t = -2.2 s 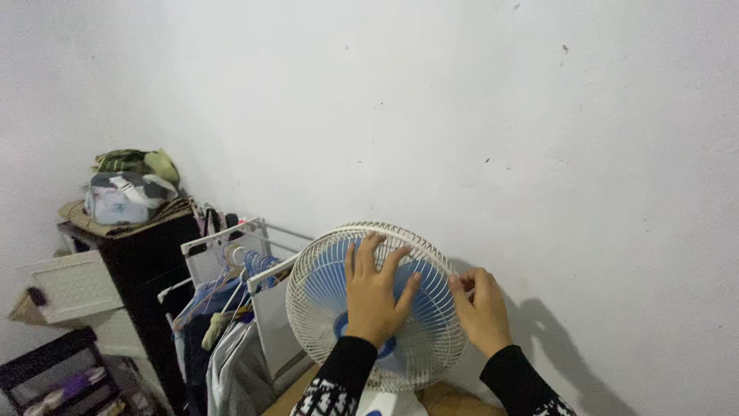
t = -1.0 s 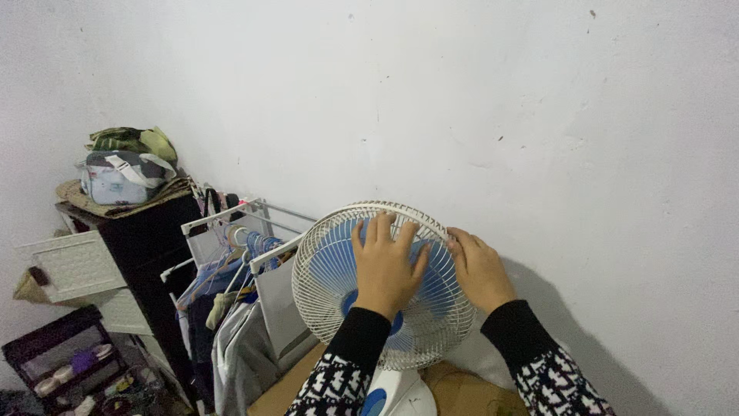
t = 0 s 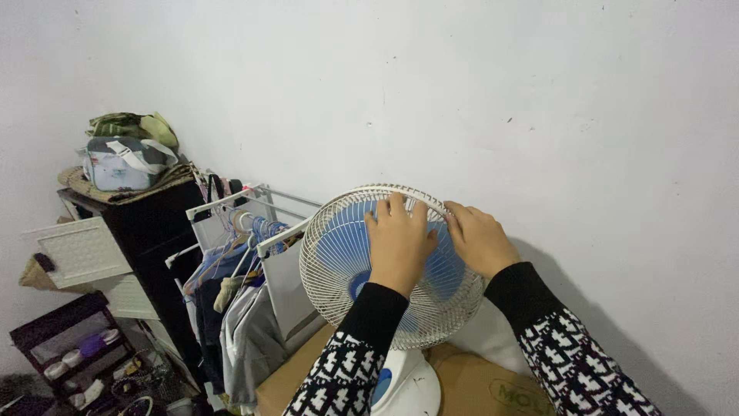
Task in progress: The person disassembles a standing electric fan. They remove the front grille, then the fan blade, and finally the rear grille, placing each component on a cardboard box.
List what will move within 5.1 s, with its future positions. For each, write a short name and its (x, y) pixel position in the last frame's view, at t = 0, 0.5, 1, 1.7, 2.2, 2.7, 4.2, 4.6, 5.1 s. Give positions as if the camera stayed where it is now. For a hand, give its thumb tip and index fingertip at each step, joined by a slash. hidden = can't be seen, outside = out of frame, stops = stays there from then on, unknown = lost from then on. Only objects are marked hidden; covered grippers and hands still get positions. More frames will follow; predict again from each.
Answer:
white wire front grille with blue center: (381, 275) (379, 274) (363, 275) (365, 267) (368, 277) (368, 282) (353, 280) (346, 287) (348, 292)
left hand: (432, 234)/(418, 211) (430, 234)/(416, 215) (400, 246)/(384, 224) (402, 233)/(390, 213) (450, 295)/(447, 239) (467, 307)/(451, 261) (435, 298)/(431, 266) (414, 283)/(402, 252) (409, 282)/(399, 257)
right hand: (447, 215)/(447, 205) (452, 219)/(453, 210) (439, 211)/(443, 206) (458, 281)/(466, 242) (463, 283)/(470, 242) (464, 309)/(472, 255) (449, 308)/(466, 267) (465, 303)/(479, 265) (465, 300)/(478, 264)

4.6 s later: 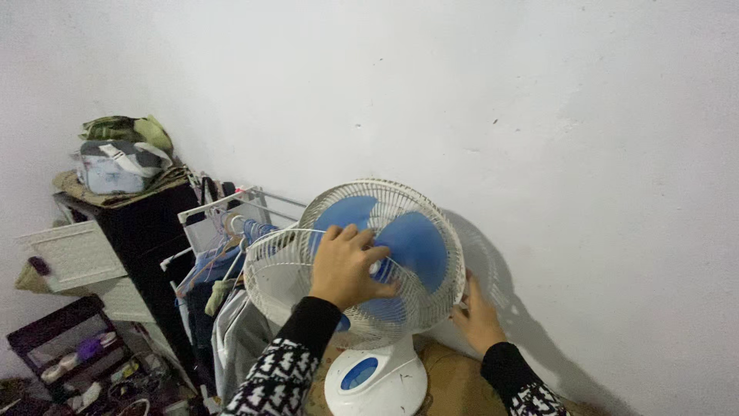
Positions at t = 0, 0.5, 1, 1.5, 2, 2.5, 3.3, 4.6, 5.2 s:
white wire front grille with blue center: (328, 291) (330, 296) (333, 311) (336, 319) (350, 321) (386, 352) (455, 369) (515, 357) (505, 390)
white and blue electric fan body: (383, 287) (381, 285) (379, 281) (377, 271) stops
left hand: (396, 287)/(385, 256) (391, 286)/(381, 261) (386, 293)/(375, 265) (391, 306)/(382, 271) (408, 320)/(399, 275) (314, 298)/(285, 271) (363, 334)/(373, 344) (456, 302)/(445, 292) (449, 329)/(432, 325)
right hand: (451, 306)/(466, 268) (451, 303)/(464, 266) (447, 290)/(454, 291) (429, 286)/(415, 288) (423, 314)/(412, 313) (479, 327)/(466, 331) (558, 380)/(552, 384) (605, 409)/(592, 404) outside

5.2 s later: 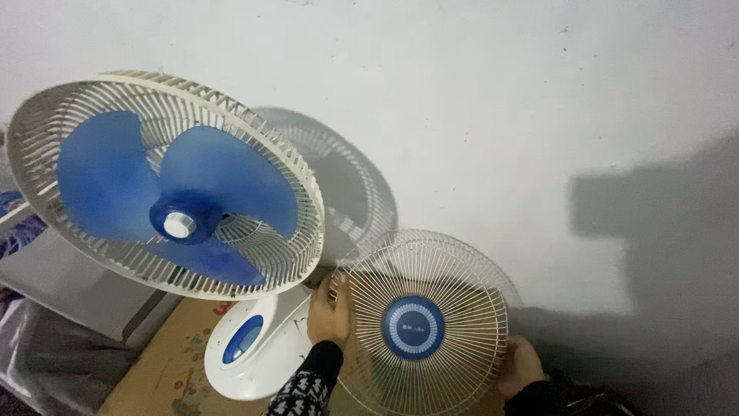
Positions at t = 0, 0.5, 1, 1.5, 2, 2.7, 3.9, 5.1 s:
white wire front grille with blue center: (416, 324) (403, 315) (400, 326) (400, 341) (399, 347) (405, 350) (400, 362) (359, 410)
left hand: (344, 279)/(326, 276) (324, 280)/(311, 280) (329, 295)/(311, 301) (346, 314)/(312, 313) (353, 318)/(316, 311) (362, 323)/(328, 314) (317, 329)/(292, 316) (134, 355)/(121, 341)
right hand: (508, 338)/(495, 340) (494, 319)/(477, 313) (493, 316)/(469, 327) (461, 318)/(491, 322) (463, 326)/(491, 332) (468, 332)/(496, 344) (423, 315)/(449, 309) (314, 271)/(330, 264)

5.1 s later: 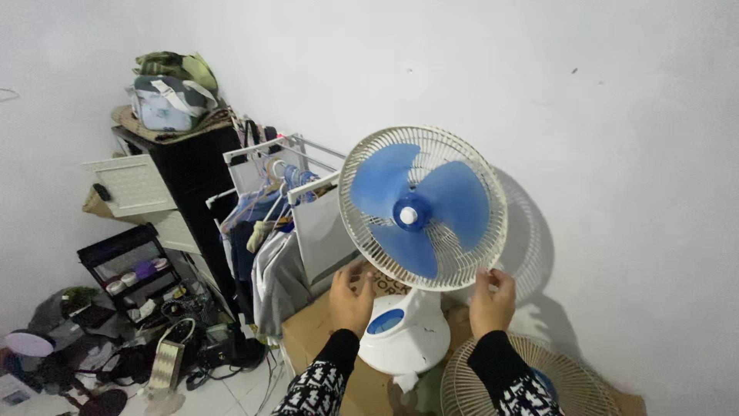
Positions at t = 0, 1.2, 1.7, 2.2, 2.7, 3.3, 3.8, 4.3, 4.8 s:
white and blue electric fan body: (418, 237) (417, 237) (419, 237) (421, 241) (420, 239) (385, 237) (353, 234) (362, 235) (370, 237)
blue three-bladed propeller: (412, 211) (412, 211) (411, 212) (416, 217) (416, 217) (382, 215) (351, 214) (361, 216) (368, 218)
small white blade cap: (408, 215) (408, 215) (408, 215) (412, 221) (414, 222) (381, 221) (351, 219) (361, 223) (369, 224)
left hand: (369, 275)/(360, 265) (363, 256)/(335, 228) (351, 236)/(320, 210) (358, 227)/(334, 203) (340, 230)/(333, 217) (297, 234)/(291, 222) (260, 243)/(253, 232) (271, 247)/(265, 238) (280, 245)/(269, 229)
right hand: (481, 271)/(491, 272) (471, 255)/(503, 242) (482, 245)/(513, 233) (498, 253)/(511, 234) (501, 244)/(513, 226) (465, 231)/(465, 219) (430, 221)/(431, 206) (436, 225)/(436, 212) (441, 232)/(443, 225)

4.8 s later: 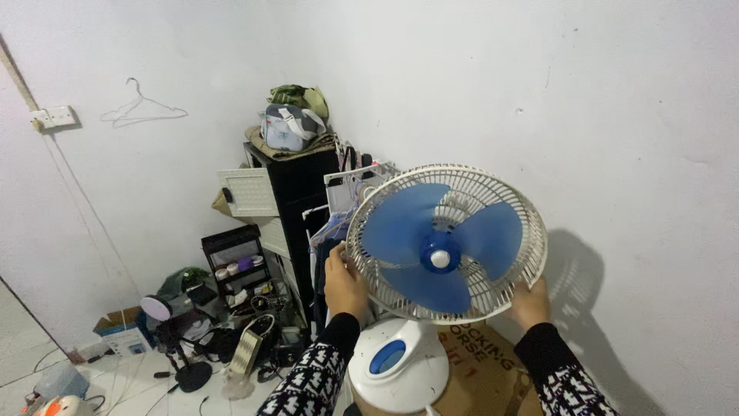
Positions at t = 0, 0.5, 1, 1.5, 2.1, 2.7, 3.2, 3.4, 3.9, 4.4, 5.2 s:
white and blue electric fan body: (439, 273) (434, 270) (425, 264) stops
blue three-bladed propeller: (440, 253) (436, 250) (423, 248) (426, 244) (429, 244) (432, 244) (433, 243) (432, 244) (430, 245) stops
small white blade cap: (440, 259) (435, 256) (421, 251) (421, 251) (428, 252) (435, 254) (430, 251) stops
left hand: (351, 263)/(344, 247) (367, 265)/(337, 238) (415, 271)/(401, 228) (424, 262)/(429, 228) (415, 263)/(417, 232) (423, 265)/(431, 232) (421, 268)/(432, 229) (421, 264)/(432, 229) (424, 261)/(432, 233) stops
right hand: (519, 282)/(523, 275) (504, 274)/(546, 269) (475, 264)/(533, 243) (435, 260)/(451, 245) (430, 269)/(440, 250) (438, 267)/(448, 256) (430, 266)/(444, 252) (430, 266)/(441, 251) (429, 261)/(443, 257) stops

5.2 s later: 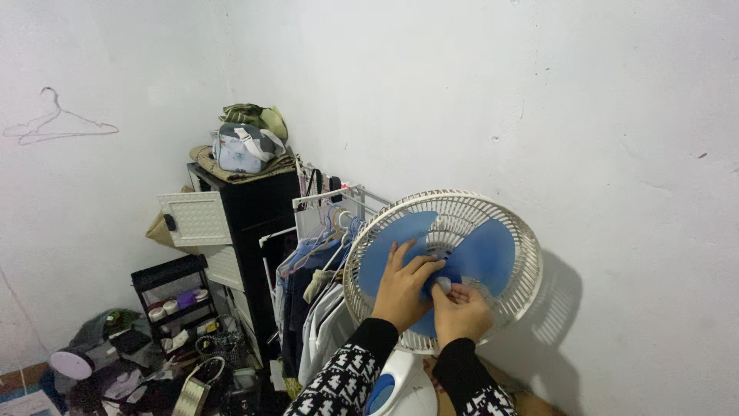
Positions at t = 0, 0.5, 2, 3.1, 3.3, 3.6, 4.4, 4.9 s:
left hand: (436, 295)/(442, 263) (436, 298)/(442, 263) (409, 321)/(389, 255) (409, 326)/(379, 264) (407, 327)/(379, 263) stops
right hand: (435, 285)/(449, 290) (441, 281)/(446, 291) (446, 298)/(448, 280) (446, 288)/(461, 286) (444, 287)/(461, 288) (446, 301)/(458, 282) (440, 287)/(457, 288) (444, 302)/(450, 281)

